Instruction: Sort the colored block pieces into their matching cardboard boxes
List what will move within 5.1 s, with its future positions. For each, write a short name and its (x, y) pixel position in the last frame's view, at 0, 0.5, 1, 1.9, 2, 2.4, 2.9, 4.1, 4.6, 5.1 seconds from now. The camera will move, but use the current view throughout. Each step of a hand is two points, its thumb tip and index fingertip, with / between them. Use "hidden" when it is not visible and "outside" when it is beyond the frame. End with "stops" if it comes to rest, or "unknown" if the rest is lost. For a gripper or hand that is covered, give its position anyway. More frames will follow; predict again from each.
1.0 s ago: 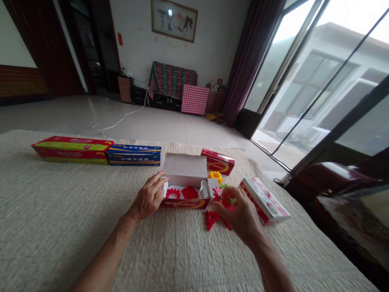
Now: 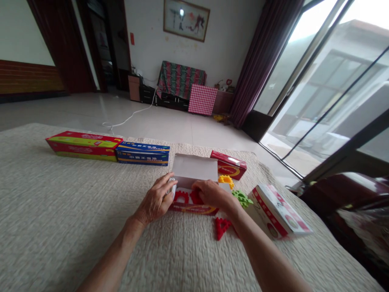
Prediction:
red square block piece: hidden hidden hidden (243, 226) (244, 227) (247, 227) (185, 192) (184, 196) stops
right hand: (203, 193)/(194, 194) (201, 194)/(191, 194) (201, 193)/(195, 193) (252, 234)/(245, 227) (250, 234)/(245, 227) (253, 231)/(251, 226) (191, 197)/(189, 188) (247, 228)/(244, 229) (227, 201)/(220, 195) (208, 194)/(209, 202)

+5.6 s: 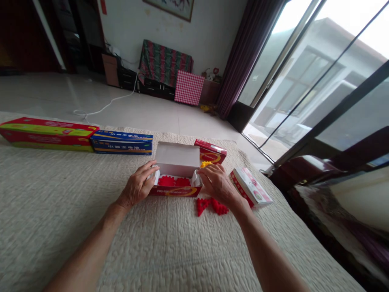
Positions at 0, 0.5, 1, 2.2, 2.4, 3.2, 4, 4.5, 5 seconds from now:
red square block piece: (219, 206) (220, 203) (222, 204) (220, 208) (221, 208) (183, 175) (183, 180) stops
red square block piece: hidden hidden hidden hidden hidden (218, 206) (218, 206) (221, 206) (216, 186)
right hand: (203, 175)/(199, 180) (216, 206)/(221, 201) (219, 209)/(223, 204) (222, 218)/(218, 204) (223, 218)/(217, 204) (184, 180)/(180, 170) (218, 194)/(217, 195) (226, 212)/(218, 208) (215, 194)/(211, 190)

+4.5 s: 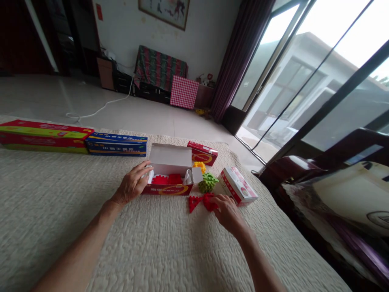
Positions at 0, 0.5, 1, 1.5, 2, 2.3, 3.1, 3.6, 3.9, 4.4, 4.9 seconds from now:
red square block piece: (210, 202) (205, 182) (163, 177) (172, 179) (172, 179) (173, 179) (176, 180) (176, 180) (176, 180) hidden hidden
red square block piece: hidden (208, 203) (208, 203) (208, 203) (208, 203) (208, 203) (211, 203) (211, 203) (212, 197) (174, 176) (175, 178)
right hand: (215, 207)/(208, 204) (203, 190)/(200, 186) (167, 179)/(162, 180) (178, 171)/(173, 174) (180, 176)/(174, 180) (179, 175)/(175, 178) (219, 211)/(208, 201) (215, 209)/(212, 205) (215, 201)/(213, 194) (178, 180)/(176, 173) (184, 179)/(181, 174)

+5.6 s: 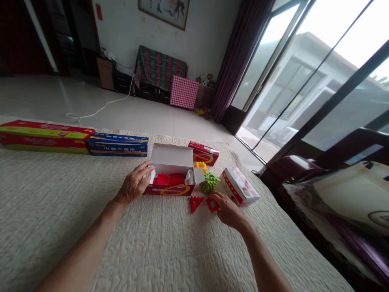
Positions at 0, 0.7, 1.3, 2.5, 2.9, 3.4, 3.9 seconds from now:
red square block piece: (213, 204) (175, 176) (171, 178) (176, 179) (176, 179) (176, 179) hidden
red triangular block piece: (196, 203) (196, 203) (196, 203) (196, 203) (195, 202) (197, 205) (179, 175)
right hand: (223, 211)/(208, 201) (176, 181)/(171, 171) (169, 176)/(165, 174) (196, 175)/(192, 178) (205, 210)/(191, 201) (204, 206)/(197, 202) (183, 177)/(179, 172)

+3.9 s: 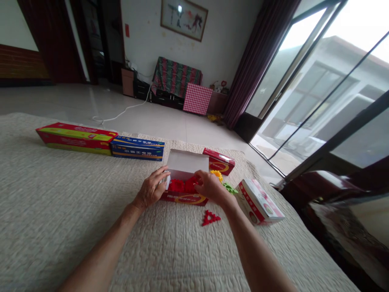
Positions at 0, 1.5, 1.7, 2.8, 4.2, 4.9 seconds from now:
red triangular block piece: (210, 217) (212, 224) (206, 192) (194, 185) hidden hidden
left hand: (164, 182)/(170, 175) (164, 182)/(171, 175) (164, 182)/(171, 175) (163, 182)/(171, 174) (165, 178)/(164, 167) (164, 178)/(164, 165)
right hand: (198, 186)/(194, 180) (218, 228)/(209, 222) (207, 198)/(201, 191) (201, 185)/(197, 187) (209, 180)/(208, 165) (206, 185)/(208, 174)

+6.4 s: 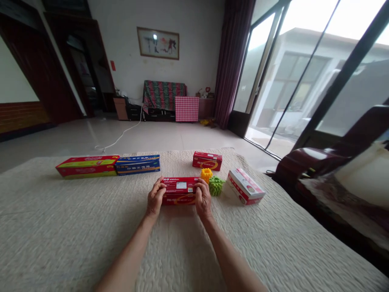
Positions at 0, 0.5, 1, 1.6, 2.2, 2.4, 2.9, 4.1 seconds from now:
red cardboard box with yellow swirl: (179, 191) (182, 205) (182, 206) (183, 205) (178, 181) (178, 173) (177, 167) (177, 165)
left hand: (164, 189)/(166, 189) (163, 206)/(165, 205) (163, 206)/(166, 205) (177, 216)/(181, 204) (172, 185)/(176, 177) (173, 177)/(176, 170) (172, 170)/(175, 164) (203, 162)/(209, 154)
right hand: (200, 188)/(195, 187) (205, 204)/(205, 196) (205, 204)/(203, 200) (210, 203)/(203, 199) (205, 201)/(204, 210) (205, 200)/(203, 208) (206, 198)/(205, 207) (219, 195)/(226, 184)

